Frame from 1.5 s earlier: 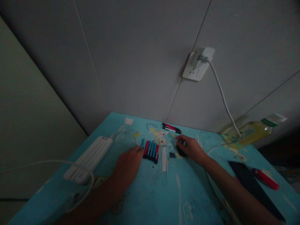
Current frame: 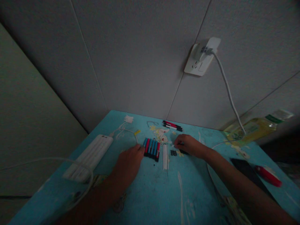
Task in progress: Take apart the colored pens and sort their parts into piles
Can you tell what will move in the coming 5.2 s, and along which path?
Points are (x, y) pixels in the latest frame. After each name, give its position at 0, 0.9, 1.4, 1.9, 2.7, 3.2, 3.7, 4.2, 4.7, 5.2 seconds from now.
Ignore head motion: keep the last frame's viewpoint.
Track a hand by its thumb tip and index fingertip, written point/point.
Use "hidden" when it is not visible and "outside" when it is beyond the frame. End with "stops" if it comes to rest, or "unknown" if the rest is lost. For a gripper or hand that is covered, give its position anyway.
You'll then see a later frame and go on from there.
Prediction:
white pen barrel: (171, 128) (171, 128) (174, 125) (166, 169) (165, 175) (167, 176) (166, 175) (166, 175) (166, 178) (164, 175)
black pen grip section: (179, 130) (179, 130) (182, 129) (175, 170) (172, 174) (174, 176) (172, 180) (172, 175) (171, 178) (170, 175)
small silver pen tip: hidden hidden hidden hidden hidden hidden hidden hidden (177, 179) (195, 155)
left hand: (139, 154)/(144, 151) (143, 156)/(145, 151) (153, 155)/(158, 147) (160, 169)/(166, 168) (164, 176)/(169, 172) (162, 177)/(168, 175) (161, 182)/(168, 178) (163, 178)/(165, 175) (163, 180)/(166, 176) (164, 178)/(167, 173)
right hand: (177, 146)/(175, 147) (183, 133)/(183, 131) (187, 132)/(186, 132) (183, 170)/(180, 177) (181, 175)/(180, 181) (185, 181)/(181, 179) (178, 181)/(179, 189) (178, 184)/(174, 171) (179, 183)/(174, 179) (198, 162)/(193, 157)

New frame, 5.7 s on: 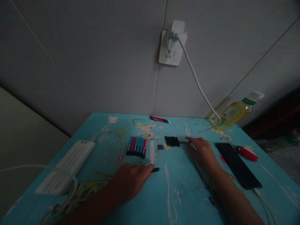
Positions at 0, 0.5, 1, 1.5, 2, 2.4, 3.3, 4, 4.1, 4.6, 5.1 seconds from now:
black pen grip section: (156, 169) (156, 169) (156, 170) (154, 171) (157, 172) (156, 173) (157, 170) (171, 153) (177, 152) (176, 149) (167, 140)
left hand: (149, 173)/(153, 168) (148, 174)/(153, 169) (149, 174)/(151, 171) (151, 176)/(151, 171) (151, 177)/(148, 177) (151, 178)/(148, 177) (150, 176)/(155, 169) (145, 168)/(147, 167) (145, 168)/(147, 168) (147, 170)/(147, 170) (149, 170)/(149, 170)
right hand: (190, 145)/(186, 138) (189, 145)/(185, 140) (188, 146)/(185, 141) (158, 173)/(157, 175) (158, 175)/(157, 174) (157, 177)/(155, 172) (161, 171)/(156, 171) (176, 153)/(175, 151) (177, 152)/(177, 150) (177, 153)/(176, 150) (171, 145)/(172, 139)

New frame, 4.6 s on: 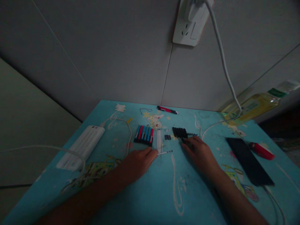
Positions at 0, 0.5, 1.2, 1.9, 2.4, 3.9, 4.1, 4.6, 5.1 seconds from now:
black pen grip section: (184, 141) (175, 131) (172, 131) stops
thin white ink refill: (164, 153) (164, 154) (164, 155) (164, 155) (159, 147) (161, 143) (162, 143) (161, 140) (161, 138)
left hand: (154, 158)/(154, 158) (155, 158)/(156, 158) (155, 159)/(156, 158) (154, 159)/(156, 158) (152, 152)/(153, 152) (153, 151)/(156, 150) (156, 154)/(160, 148) (157, 159)/(157, 151) (156, 156)/(159, 148)
right hand: (184, 144)/(183, 142) (179, 136)/(180, 130) (173, 134)/(172, 129) (173, 136)/(172, 133) (171, 144)/(167, 143) (161, 156)/(153, 146) (165, 150)/(159, 145) (165, 146)/(160, 141) (163, 149)/(158, 142)

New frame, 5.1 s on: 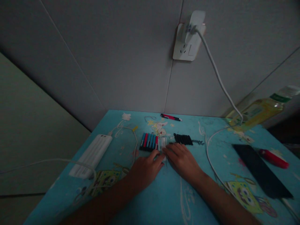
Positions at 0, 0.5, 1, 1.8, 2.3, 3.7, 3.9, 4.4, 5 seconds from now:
white pen barrel: hidden hidden hidden hidden hidden (157, 154) (157, 153) (159, 149) (159, 142)
left hand: (161, 164)/(165, 156) (157, 162)/(162, 159) (157, 162)/(163, 158) (160, 161)/(163, 159) (162, 165)/(163, 161) (157, 158)/(156, 146) (158, 157)/(155, 147) (153, 157)/(161, 153) (158, 153)/(160, 156)
right hand: (168, 157)/(163, 150) (168, 159)/(163, 154) (168, 160)/(163, 156) (168, 160)/(164, 157) (167, 166)/(164, 159) (173, 159)/(170, 156) (176, 155)/(174, 153) (174, 158)/(172, 159) (173, 160)/(170, 161)

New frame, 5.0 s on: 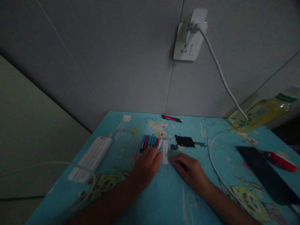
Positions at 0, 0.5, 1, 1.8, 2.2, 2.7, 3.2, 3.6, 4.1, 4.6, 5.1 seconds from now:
right hand: (174, 163)/(171, 164) (174, 164)/(171, 165) (174, 163)/(171, 165) (174, 163)/(171, 164) (174, 164)/(171, 165) (174, 164)/(171, 165) (181, 154)/(180, 154) (185, 151)/(184, 146) (181, 137)/(180, 137) (174, 131)/(172, 131) (177, 139)/(176, 141)

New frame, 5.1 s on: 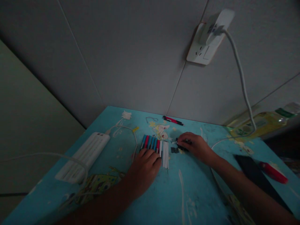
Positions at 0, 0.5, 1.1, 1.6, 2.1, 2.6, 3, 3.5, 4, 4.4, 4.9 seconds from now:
red pen with black grip: (173, 121) (173, 121) (173, 121) (174, 122) (174, 122) (175, 121) (178, 153) (172, 169) (172, 172) (172, 169) (172, 170)
left hand: (160, 163)/(162, 162) (160, 163)/(162, 163) (160, 163)/(162, 162) (160, 164)/(162, 164) (161, 164)/(163, 165) (160, 165)/(167, 160) (158, 159)/(164, 153) (164, 171)/(166, 168) (162, 174)/(165, 174) stops
right hand: (179, 143)/(178, 144) (179, 144)/(176, 144) (188, 134)/(184, 131) (184, 127)/(182, 125) (183, 126)/(183, 125) (186, 125)/(183, 124) (195, 154)/(190, 153) (188, 166)/(188, 178) (190, 170)/(187, 176) (193, 166)/(186, 168) (190, 169)/(186, 169)

